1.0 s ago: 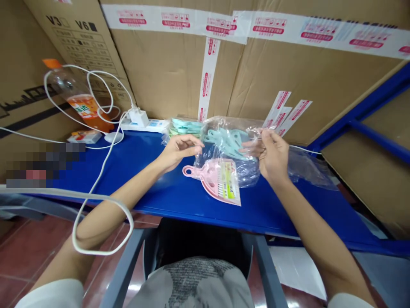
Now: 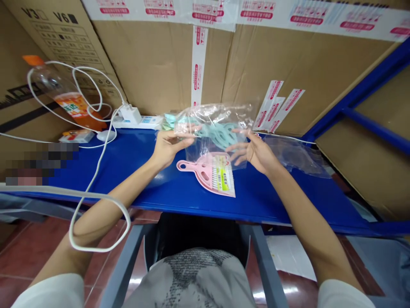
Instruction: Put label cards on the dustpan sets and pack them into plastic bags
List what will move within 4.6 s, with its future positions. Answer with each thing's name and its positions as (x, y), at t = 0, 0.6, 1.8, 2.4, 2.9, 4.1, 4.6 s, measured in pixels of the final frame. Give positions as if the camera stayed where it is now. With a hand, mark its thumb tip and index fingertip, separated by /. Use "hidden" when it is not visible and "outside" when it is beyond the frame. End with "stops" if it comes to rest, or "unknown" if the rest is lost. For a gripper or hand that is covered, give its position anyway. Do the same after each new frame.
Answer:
pink dustpan set with label card: (211, 173) (211, 173) (211, 173) (211, 173) (216, 171) (289, 207) (250, 199)
clear plastic bag: (215, 130) (218, 149) (183, 127) (204, 138) (208, 145) (226, 177) (210, 166)
left hand: (195, 140)/(193, 136) (200, 158)/(205, 159) (182, 138)/(190, 140) (196, 152)/(205, 150) (202, 159)/(209, 156) (221, 179)/(230, 185) (222, 174)/(231, 169)
right hand: (245, 128)/(234, 132) (251, 123)/(230, 133) (224, 155)/(216, 152) (245, 163)/(242, 167) (227, 168)/(233, 165) (301, 210)/(305, 202) (257, 193)/(264, 187)

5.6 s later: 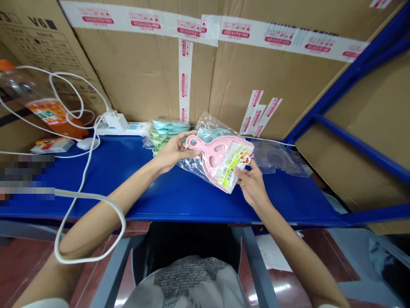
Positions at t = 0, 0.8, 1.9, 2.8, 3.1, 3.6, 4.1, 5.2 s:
pink dustpan set with label card: (222, 159) (215, 158) (206, 153) (216, 156) (216, 155) (212, 150) (201, 130) (215, 146)
clear plastic bag: (208, 150) (203, 150) (201, 151) (212, 154) (218, 154) (220, 148) (209, 126) (224, 148)
left hand: (199, 153)/(198, 134) (194, 150)/(193, 141) (193, 152)/(191, 142) (187, 138)/(189, 148) (188, 136)/(190, 149) (181, 130)/(186, 145) (168, 124)/(178, 131) (191, 144)/(195, 143)
right hand: (231, 167)/(240, 160) (229, 160)/(237, 144) (216, 155)/(217, 141) (233, 146)/(234, 139) (241, 142)/(241, 140) (245, 140)/(248, 132) (230, 156)/(233, 153) (230, 144)/(233, 138)

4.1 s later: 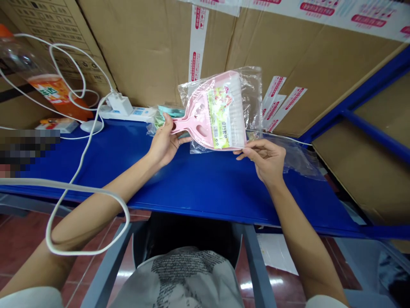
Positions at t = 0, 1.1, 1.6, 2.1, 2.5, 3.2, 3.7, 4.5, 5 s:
pink dustpan set with label card: (213, 115) (225, 139) (180, 93) (179, 104) stops
clear plastic bag: (223, 111) (235, 141) (184, 93) (183, 103) stops
clear plastic bag: (296, 157) (296, 157) (296, 157) (296, 157) (296, 157) (283, 154) (279, 153) (223, 180) (224, 174)
left hand: (174, 108)/(184, 118) (198, 133)/(203, 133) (168, 102)/(166, 93) (169, 103)/(167, 103) (168, 102)/(171, 99) (187, 117)/(185, 105) (175, 124)/(177, 123) (201, 129)/(212, 137) (207, 141)/(208, 129)
right hand: (242, 149)/(245, 147) (242, 137)/(245, 131) (193, 83)/(187, 82) (162, 94)/(171, 97) (176, 86)/(180, 96) (282, 138)/(284, 131) (273, 145)/(277, 143) (216, 169)/(212, 157) (237, 146)/(236, 130)

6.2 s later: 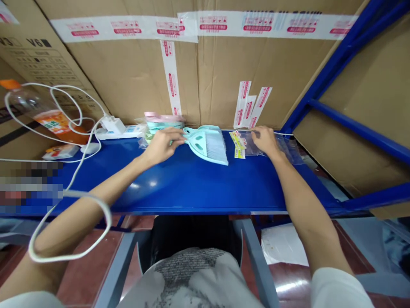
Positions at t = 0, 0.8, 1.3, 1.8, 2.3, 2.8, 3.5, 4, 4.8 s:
light blue dustpan and brush set: (208, 144) (181, 170) (182, 170) stops
yellow label card: (238, 145) (233, 142) (232, 141) (229, 138) (234, 146) (235, 146) (203, 143) (190, 164) (191, 167)
left hand: (184, 141)/(188, 145) (169, 170)/(171, 169) (76, 283)/(146, 231) (193, 91)/(186, 93) (196, 133)/(193, 136) (173, 129)/(175, 133) (169, 131)/(171, 135) (183, 159)/(191, 159) (193, 181)/(204, 159)
right hand: (250, 134)/(246, 132) (233, 143)/(233, 137) (230, 141)/(234, 140) (231, 141)/(232, 141) (228, 143)/(233, 140) (230, 144)/(235, 138) (201, 146)/(208, 131) (193, 154)/(194, 150) (208, 148)/(205, 134)

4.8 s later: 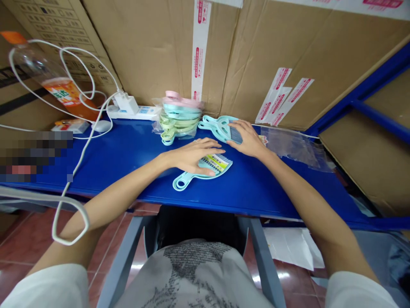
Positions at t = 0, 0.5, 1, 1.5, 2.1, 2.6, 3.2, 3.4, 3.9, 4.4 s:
light blue dustpan and brush set: (206, 166) (202, 161) (197, 161) (195, 163) stops
light blue dustpan and brush set: (225, 129) (226, 132) (244, 170) (241, 174) stops
yellow label card: (215, 162) (205, 153) (199, 154) (203, 155) stops
yellow label card: (263, 140) (263, 140) (263, 140) (263, 140) (252, 142) (251, 147) (254, 150) (249, 141) (241, 157) (243, 162)
left hand: (214, 176)/(226, 153) (215, 180)/(225, 146) (213, 174)/(210, 148) (208, 159)/(206, 151) (203, 154)/(204, 148) (205, 147)/(207, 145) (206, 149)/(206, 148) (205, 146)/(206, 147) (205, 144)/(205, 146) (245, 220)/(235, 203)
right hand: (228, 142)/(227, 126) (211, 127)/(206, 119) (242, 188)/(221, 193) (265, 158)/(245, 150) (248, 147)/(249, 146) (245, 147)/(248, 141) (246, 146)/(252, 134) (245, 142)/(249, 140) (237, 160)/(232, 148) (240, 157)/(235, 149)

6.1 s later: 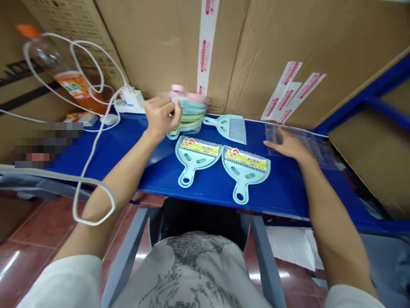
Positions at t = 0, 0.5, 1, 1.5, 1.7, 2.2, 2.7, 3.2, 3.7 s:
clear plastic bag: (287, 139) (285, 138) (283, 135) (267, 113) (228, 123) (221, 104) (228, 104) (225, 114) (220, 119)
left hand: (182, 101)/(168, 118) (190, 109)/(182, 125) (199, 117)/(189, 130) (210, 119)/(212, 114) (203, 111)/(219, 112) (210, 117)/(212, 115) (198, 111)/(203, 99) (195, 100)/(205, 100) (205, 119)/(201, 97)

